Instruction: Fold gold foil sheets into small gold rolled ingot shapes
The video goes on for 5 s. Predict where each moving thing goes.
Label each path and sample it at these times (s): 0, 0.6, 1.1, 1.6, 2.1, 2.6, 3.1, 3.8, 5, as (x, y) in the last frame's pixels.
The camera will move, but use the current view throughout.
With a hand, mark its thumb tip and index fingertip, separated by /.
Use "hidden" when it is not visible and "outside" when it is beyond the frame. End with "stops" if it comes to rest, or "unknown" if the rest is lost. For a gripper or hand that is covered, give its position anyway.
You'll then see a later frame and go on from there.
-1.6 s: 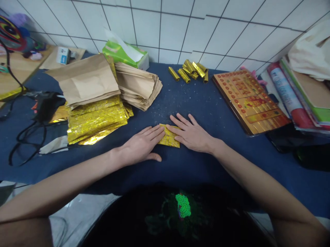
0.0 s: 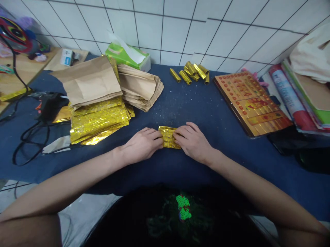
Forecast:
folded gold foil sheet: (170, 137) (170, 137) (166, 137) (169, 130) (172, 132) (172, 131) (174, 128) stops
left hand: (162, 146)/(162, 144) (170, 173)/(172, 142) (170, 174)/(169, 143) (172, 171)/(172, 140) (173, 172)/(173, 139) (173, 171)/(173, 139) (178, 173)/(177, 138) (177, 174)/(177, 138) (174, 162)/(175, 135)
right hand: (177, 139)/(173, 138) (177, 154)/(172, 135) (163, 147)/(158, 127) (166, 136)/(163, 118) (167, 120)/(172, 122) (167, 120)/(172, 124) (168, 118)/(174, 120) (180, 130)/(177, 122) (170, 151)/(166, 121)

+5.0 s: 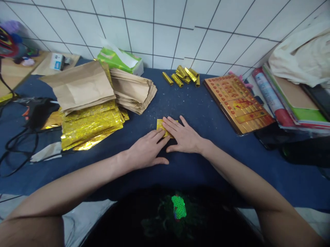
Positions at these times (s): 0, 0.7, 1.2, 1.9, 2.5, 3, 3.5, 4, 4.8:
folded gold foil sheet: (166, 128) (167, 128) (168, 128) (162, 137) (166, 144) (168, 139) (169, 140) (166, 134) (165, 133)
left hand: (169, 162)/(170, 136) (168, 166)/(169, 138) (169, 165)/(170, 138) (166, 134)/(165, 134) (169, 145)/(166, 147) (168, 143)/(166, 147) (165, 138)/(165, 145) (170, 162)/(169, 142) (169, 167)/(169, 141)
right hand: (165, 152)/(161, 123) (170, 129)/(168, 113) (170, 118)/(173, 120) (166, 126)/(166, 130) (162, 129)/(171, 138) (166, 124)/(176, 133) (167, 125)/(177, 134) (158, 122)/(166, 125) (167, 135)/(162, 124)

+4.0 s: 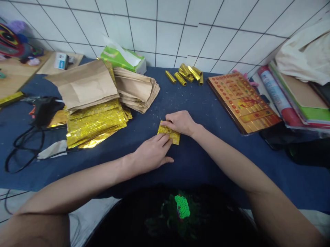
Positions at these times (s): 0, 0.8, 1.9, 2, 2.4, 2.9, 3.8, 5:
left hand: (173, 161)/(172, 141) (172, 166)/(172, 140) (165, 139)/(166, 138) (165, 139)/(165, 138) (164, 139)/(163, 141) (161, 138)/(164, 137) (160, 136)/(162, 138) (158, 136)/(159, 137)
right hand: (161, 122)/(169, 124) (171, 135)/(165, 123) (175, 138)/(174, 139) (174, 137)/(174, 139) (175, 139)/(172, 141) (176, 135)/(171, 137) (176, 136)/(175, 139) (177, 136)/(176, 138)

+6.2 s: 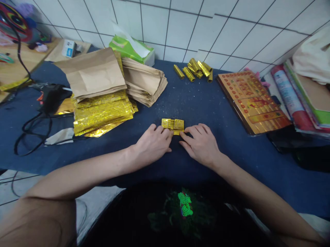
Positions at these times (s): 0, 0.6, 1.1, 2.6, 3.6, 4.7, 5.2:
left hand: (169, 149)/(171, 133) (169, 150)/(170, 135) (164, 147)/(160, 139) (163, 137)/(168, 133) (164, 154)/(170, 134) (166, 138)/(166, 135) (164, 126)/(167, 126)
right hand: (182, 140)/(181, 134) (180, 150)/(177, 140) (180, 148)/(176, 141) (182, 138)/(174, 134) (178, 149)/(175, 132) (182, 136)/(177, 134) (181, 125)/(178, 129)

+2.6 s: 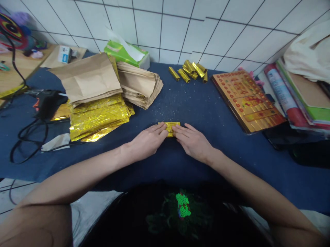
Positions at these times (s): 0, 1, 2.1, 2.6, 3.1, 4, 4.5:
folded gold foil sheet: (170, 129) (169, 129) (170, 129) (171, 126) (170, 126) (171, 123) (176, 112)
left hand: (160, 139)/(166, 134) (162, 155)/(167, 135) (163, 139)/(163, 136) (161, 127)/(164, 128) (161, 123)/(164, 125) (161, 121)/(164, 122) (166, 107)/(168, 108)
right hand: (180, 139)/(172, 136) (176, 151)/(173, 133) (179, 137)/(174, 136) (178, 126)/(175, 130) (175, 125)/(172, 127) (175, 122)/(173, 120) (181, 115)/(179, 117)

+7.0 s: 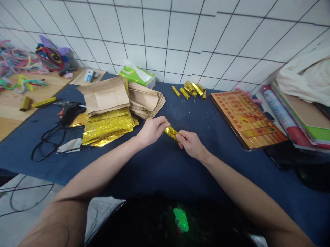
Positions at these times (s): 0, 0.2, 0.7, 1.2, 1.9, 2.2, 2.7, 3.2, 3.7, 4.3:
folded gold foil sheet: (172, 132) (172, 129) (171, 132) (172, 137) (173, 143) (176, 145) (173, 132) (174, 130) stops
left hand: (169, 123)/(166, 129) (175, 126)/(171, 127) (176, 127)/(172, 128) (177, 131)/(173, 134) (175, 130)/(170, 137) (176, 132)/(173, 139) (173, 123)/(168, 129) (167, 124)/(169, 125) (171, 123)/(172, 120) (174, 123)/(167, 130)
right hand: (176, 135)/(180, 145) (178, 133)/(180, 142) (176, 134)/(179, 145) (172, 138)/(173, 145) (170, 141)/(174, 147) (168, 143)/(170, 151) (173, 138)/(176, 145) (175, 135)/(176, 130) (179, 129)/(181, 140) (179, 129)/(182, 141)

